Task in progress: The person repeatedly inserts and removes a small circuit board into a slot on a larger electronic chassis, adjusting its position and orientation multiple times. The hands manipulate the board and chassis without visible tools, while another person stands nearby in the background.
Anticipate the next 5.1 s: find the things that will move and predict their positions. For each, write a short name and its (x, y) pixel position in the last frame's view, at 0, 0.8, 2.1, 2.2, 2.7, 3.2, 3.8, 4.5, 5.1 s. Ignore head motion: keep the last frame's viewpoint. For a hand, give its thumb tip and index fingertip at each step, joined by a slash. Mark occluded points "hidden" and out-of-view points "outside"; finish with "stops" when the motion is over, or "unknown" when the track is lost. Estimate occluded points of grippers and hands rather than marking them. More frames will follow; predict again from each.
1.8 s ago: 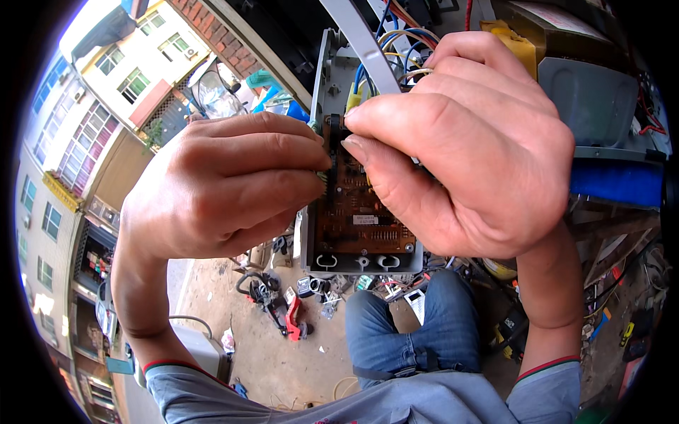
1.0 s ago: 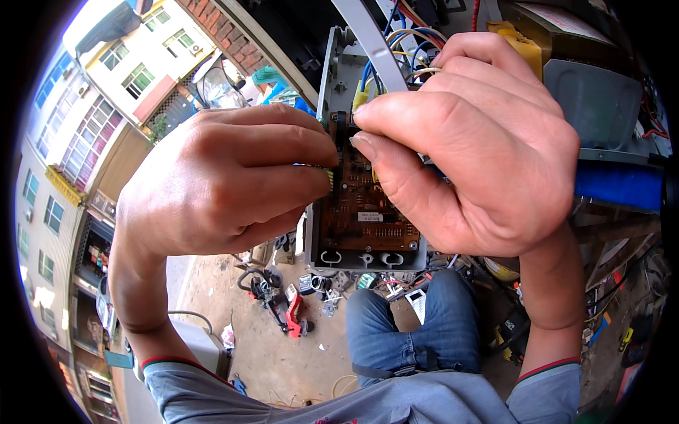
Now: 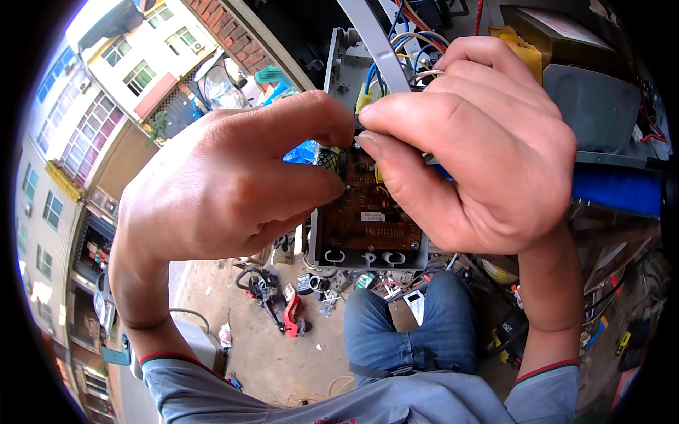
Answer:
small green circuit board: (329, 159) (331, 157) (320, 158) (319, 158) (321, 156) (312, 157) (309, 159) (313, 154) (310, 148)
control panel with brown circuit board: (369, 198) (369, 198) (351, 192) (352, 191) (349, 190) (345, 194) (347, 193) (349, 188) (346, 185)
left hand: (298, 200)/(339, 187) (311, 195)/(330, 172) (300, 191)/(306, 174) (296, 188)/(310, 170) (293, 188)/(317, 166) (290, 193)/(311, 162) (295, 187)/(300, 161) (294, 175)/(304, 162) (298, 176)/(304, 160)
right hand: (370, 128)/(372, 115) (346, 158)/(379, 57) (346, 270)/(404, 187) (347, 269)/(406, 187) (344, 270)/(401, 189) (342, 277)/(393, 192) (341, 276)/(393, 192) (343, 270)/(391, 187) (339, 265)/(384, 185)

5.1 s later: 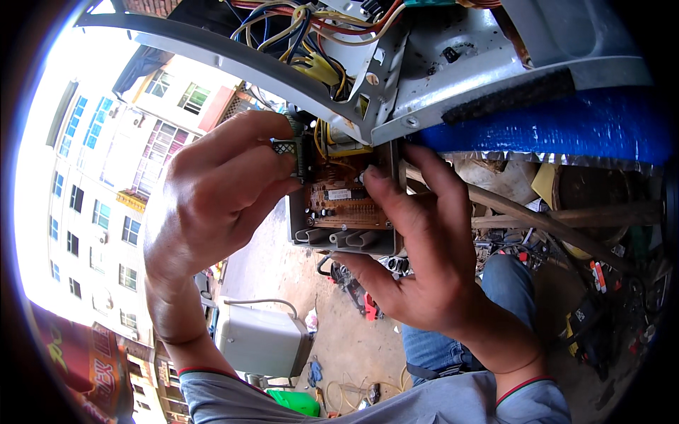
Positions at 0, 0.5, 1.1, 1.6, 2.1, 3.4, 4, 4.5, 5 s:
small green circuit board: (290, 148) (289, 147) (303, 135) (309, 138) (310, 125) (302, 110) (308, 102) (311, 101) (316, 110)
control panel with brown circuit board: (342, 176) (342, 174) (352, 158) (362, 141) (362, 138) (345, 139) stops
left hand: (287, 177)/(281, 163) (288, 177)/(287, 162) (299, 166)/(295, 155) (309, 165)/(299, 152) (308, 137)/(295, 106) (308, 121)/(311, 139) (313, 119)/(317, 124) (312, 120)/(322, 126) (318, 124)/(328, 134)
right hand: (344, 261)/(367, 172) (349, 249)/(369, 168) (369, 228)/(375, 150) (386, 220)/(380, 148) (385, 221)/(379, 145) (344, 164)/(325, 111) (346, 146)/(344, 116) (346, 142)/(344, 110) (363, 142)/(351, 113)

